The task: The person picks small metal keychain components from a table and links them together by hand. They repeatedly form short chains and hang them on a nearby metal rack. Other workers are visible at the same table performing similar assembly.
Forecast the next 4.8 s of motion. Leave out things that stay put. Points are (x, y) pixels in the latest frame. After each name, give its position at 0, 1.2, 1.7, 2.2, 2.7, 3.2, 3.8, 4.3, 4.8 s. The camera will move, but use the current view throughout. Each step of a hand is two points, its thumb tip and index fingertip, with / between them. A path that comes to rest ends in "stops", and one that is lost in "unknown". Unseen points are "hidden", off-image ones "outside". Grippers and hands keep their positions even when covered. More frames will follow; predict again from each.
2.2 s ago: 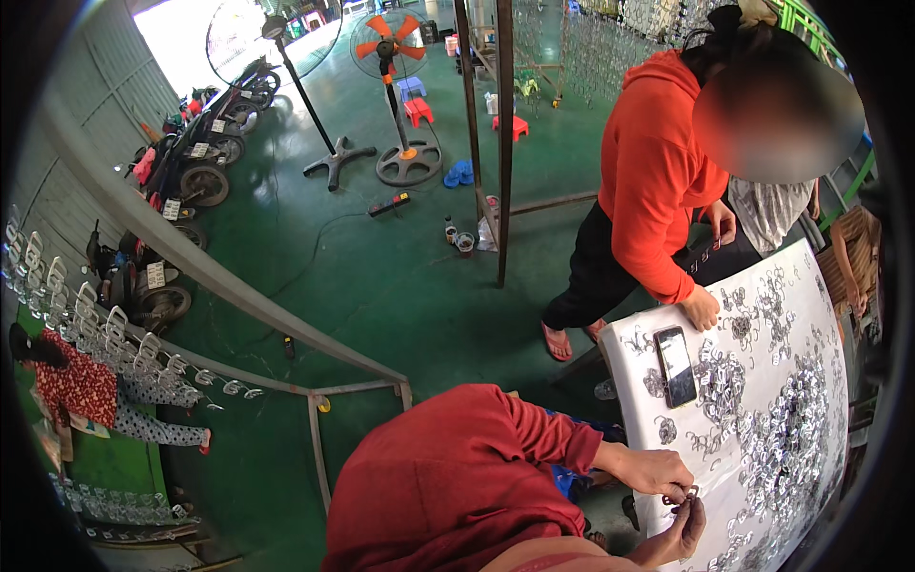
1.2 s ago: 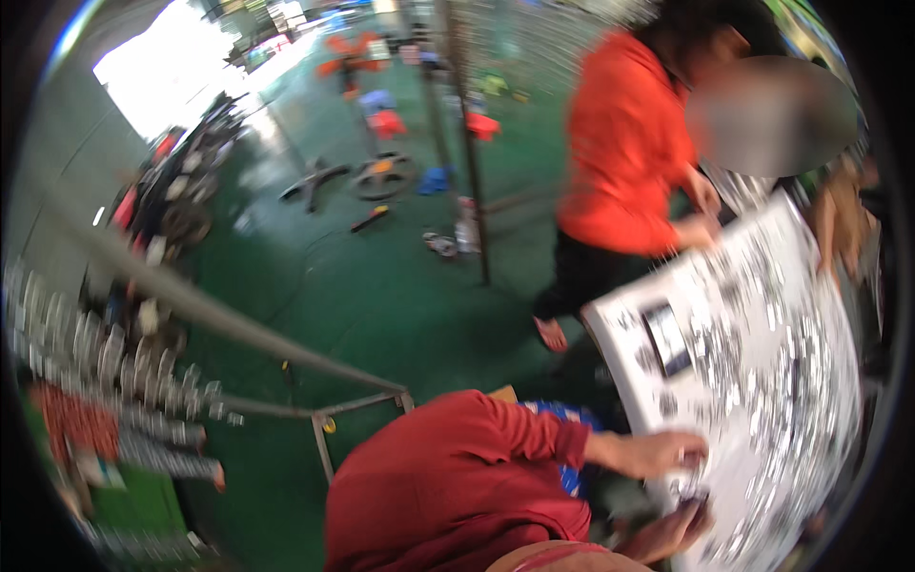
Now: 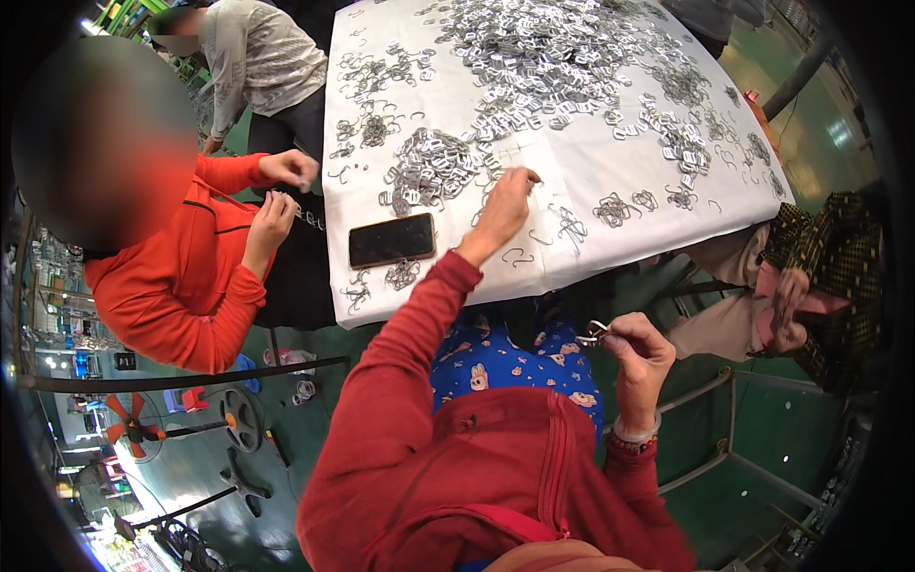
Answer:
chain of silver metal buckles and hooks: (593, 335) (585, 306) (596, 303) (607, 300) (609, 292) (605, 289) (589, 317) (595, 313) (586, 320)
left hand: (532, 185)/(532, 182) (577, 310)/(581, 304) (581, 319)/(584, 313) (599, 307)/(600, 300) (598, 307)/(596, 299) (481, 208)/(475, 206) (567, 288)/(569, 280) (585, 320)/(587, 310) (578, 327)/(582, 317)
right hand: (605, 339)/(612, 329) (587, 145)/(568, 121) (600, 163)/(591, 154) (618, 299)/(620, 284) (620, 300)/(626, 287) (625, 295)/(629, 283) (609, 317)/(611, 306) (603, 316)/(602, 306) (620, 133)/(612, 120)

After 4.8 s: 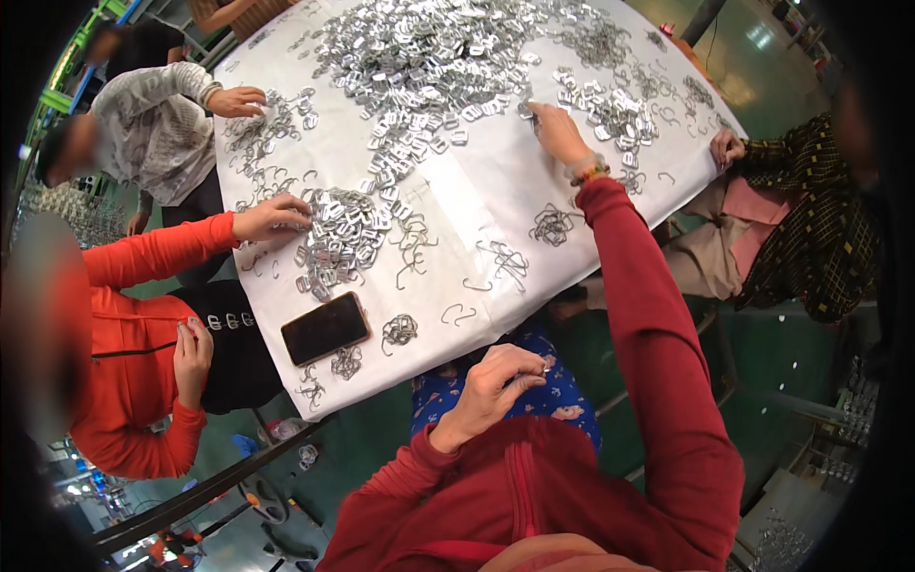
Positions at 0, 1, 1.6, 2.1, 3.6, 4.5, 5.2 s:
chain of silver metal buckles and hooks: (546, 369) (552, 349) (543, 345) (551, 362) (549, 326) (526, 364) (540, 380)
left hand: (540, 378)/(541, 369) (544, 364)/(538, 350) (406, 236)/(404, 236) (536, 368)/(536, 358) (533, 366)/(534, 357) (419, 231)/(414, 228) (392, 298)/(391, 293)
right hand: (540, 121)/(528, 108) (562, 350)/(565, 340) (559, 346)/(562, 336) (564, 358)/(565, 349) (569, 302)/(565, 287) (554, 376)/(557, 370) (571, 380)/(574, 378)

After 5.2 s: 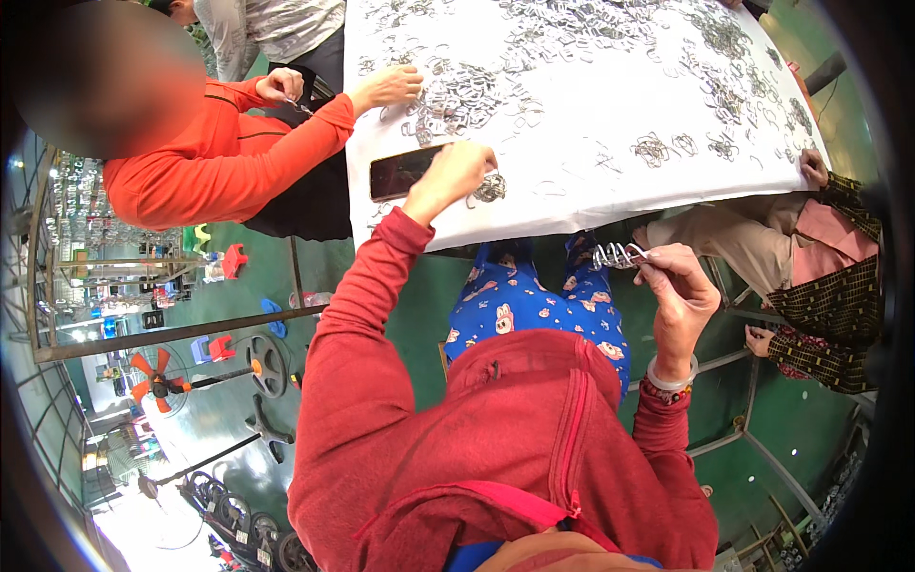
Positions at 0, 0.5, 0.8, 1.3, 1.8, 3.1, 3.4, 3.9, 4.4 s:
chain of silver metal buckles and hooks: (618, 256) (617, 253) (615, 244) (642, 241) (607, 259) (584, 302) (572, 297) (604, 272) (620, 242)
left hand: (489, 165)/(489, 162) (514, 124)/(512, 123) (501, 103)/(499, 100) (628, 254)/(629, 241) (598, 266)/(602, 254) (568, 293)/(572, 290) (565, 278)/(571, 276) (583, 261)/(589, 256) (612, 261)/(613, 253)
right hand: (645, 269)/(650, 261) (641, 268)/(648, 260) (631, 256)/(636, 246) (645, 254)/(648, 243) (649, 158)/(660, 128) (585, 56)/(583, 52) (594, 132)/(589, 126) (653, 235)/(658, 221) (632, 250)/(636, 238)

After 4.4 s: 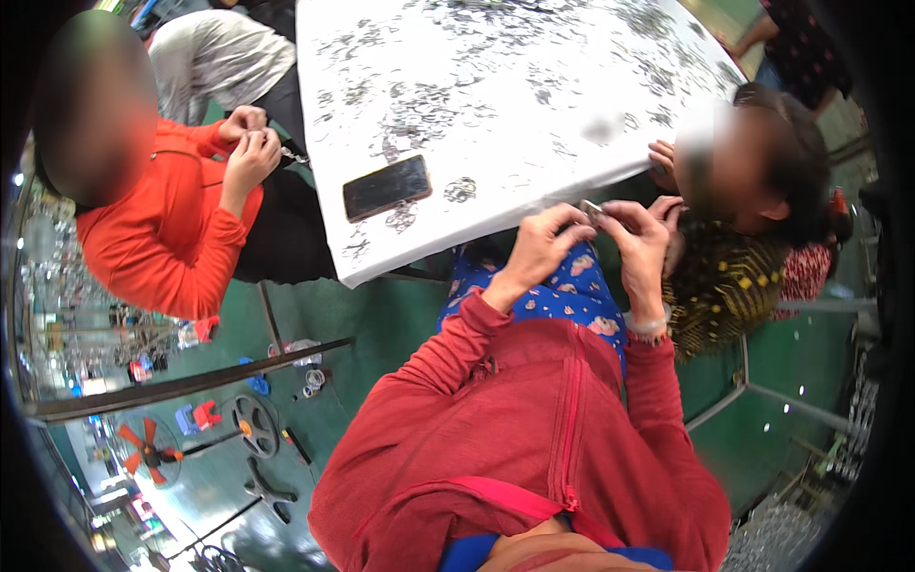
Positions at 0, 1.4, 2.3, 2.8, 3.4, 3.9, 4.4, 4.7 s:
chain of silver metal buckles and hooks: (589, 213) (676, 205) (686, 204) (661, 86) outside outside outside outside
left hand: (586, 232)/(585, 225) (672, 188)/(672, 175) (689, 202)/(689, 189) (666, 33)/(663, 27) outside outside (528, 68)/(518, 56) (468, 152)/(465, 150)
right hand: (602, 218)/(603, 207) (676, 216)/(680, 202) (650, 145)/(641, 137) (548, 103)/(558, 98) (560, 21)/(563, 20) outside outside outside

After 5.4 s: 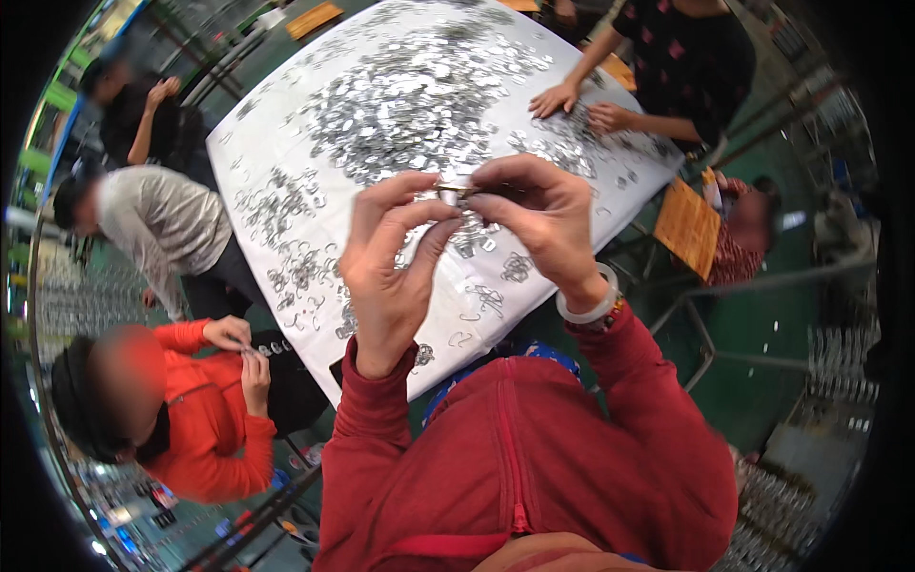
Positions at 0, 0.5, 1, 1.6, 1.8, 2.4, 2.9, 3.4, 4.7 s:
chain of silver metal buckles and hooks: (457, 197) (440, 202) (400, 219) (422, 229) (427, 232) (448, 191) (447, 203) (374, 216) hidden
silver metal buckle: hidden hidden (484, 229) (408, 168) (408, 168) (484, 129) (457, 136) hidden hidden
left hand: (451, 221)/(444, 208) (434, 189)/(425, 174) (390, 207)/(369, 189) (412, 213)/(407, 201) (421, 205)/(412, 192) (422, 275)/(421, 272) (362, 198)/(365, 192) (359, 167)/(338, 162) (606, 359)/(587, 317)
right hand: (473, 199)/(473, 174) (463, 188)/(451, 171) (478, 237)/(486, 233) (440, 172)/(425, 148) (442, 174)/(431, 152) (509, 134)/(495, 110) (484, 139)/(473, 114) (383, 156)/(377, 139) (608, 204)/(615, 181)

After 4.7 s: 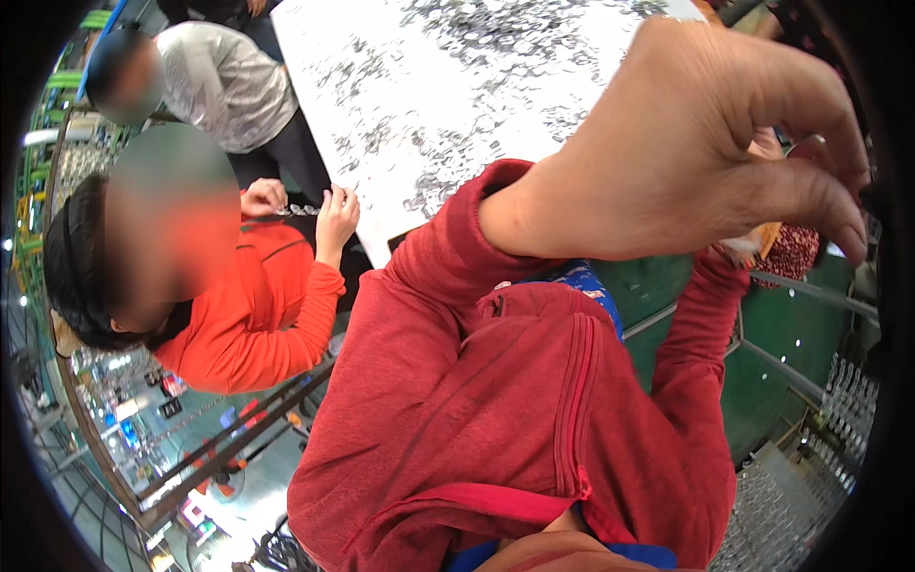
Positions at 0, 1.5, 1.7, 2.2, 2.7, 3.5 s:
left hand: (829, 229)/(827, 187) (492, 164)/(489, 162) (492, 139)/(491, 136) (715, 258)/(717, 254) (714, 274)/(715, 266) (676, 302)/(673, 297)
right hand: (730, 140)/(738, 123) (749, 298)/(756, 293) (740, 294)/(747, 288) (721, 272)/(726, 264) (713, 276)/(718, 268) (591, 142)/(583, 135)

